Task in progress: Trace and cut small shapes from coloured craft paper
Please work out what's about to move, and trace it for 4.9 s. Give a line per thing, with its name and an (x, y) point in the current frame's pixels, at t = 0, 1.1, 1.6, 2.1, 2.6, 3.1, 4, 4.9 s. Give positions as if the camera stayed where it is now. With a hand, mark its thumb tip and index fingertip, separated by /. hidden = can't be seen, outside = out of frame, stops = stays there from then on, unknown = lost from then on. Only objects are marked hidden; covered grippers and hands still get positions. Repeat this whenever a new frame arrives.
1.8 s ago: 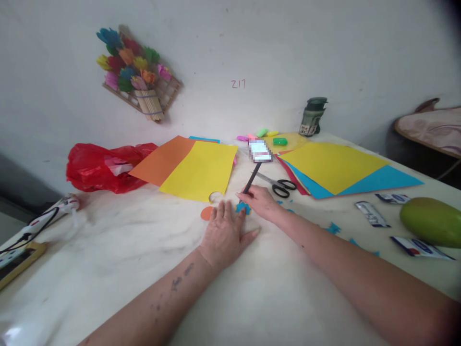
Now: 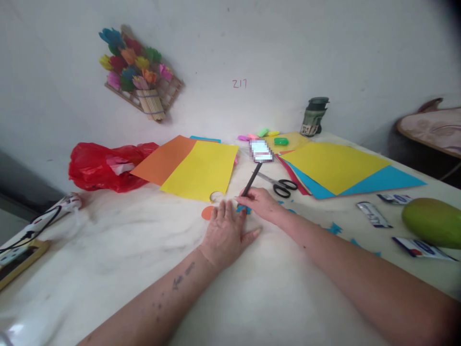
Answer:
right hand: (237, 198)/(237, 201) (235, 200)/(236, 202) (236, 200)/(237, 203) (236, 200)/(238, 202) (237, 199)/(238, 201) (237, 198)/(238, 200) (248, 193)/(250, 196) (249, 196)/(251, 199)

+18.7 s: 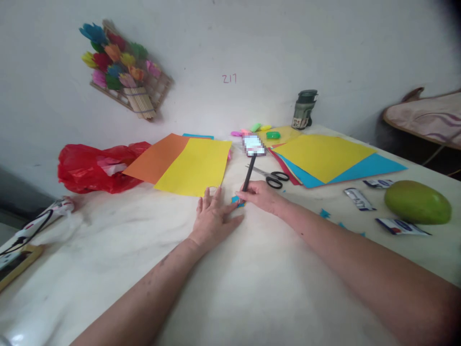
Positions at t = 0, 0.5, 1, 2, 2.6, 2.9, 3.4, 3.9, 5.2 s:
left hand: (242, 219)/(238, 204) (235, 213)/(232, 200) stops

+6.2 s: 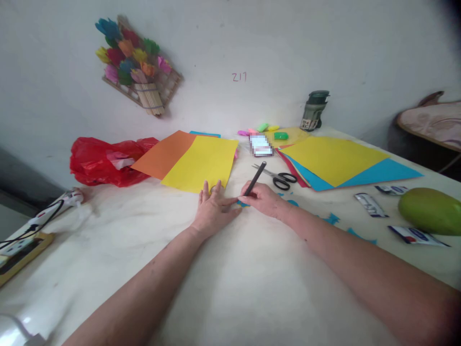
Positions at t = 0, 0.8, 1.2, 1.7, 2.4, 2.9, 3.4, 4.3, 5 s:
black pencil: (254, 180) (253, 180) (256, 175) (269, 185) (271, 201) (272, 206) stops
blue paper flower cutout: hidden (243, 203) (244, 201) (245, 200) (244, 198) (243, 195) (248, 193) (249, 184) (245, 195)
small yellow paper circle: hidden hidden hidden hidden hidden hidden (250, 198) (235, 186) (232, 185)
right hand: (241, 198)/(242, 199) (241, 198)/(243, 200) (243, 194)/(245, 197) (252, 182)/(248, 180) (263, 187)/(251, 189) (255, 188)/(245, 179) (246, 192)/(252, 192) (250, 179)/(250, 183) (252, 175)/(248, 176)

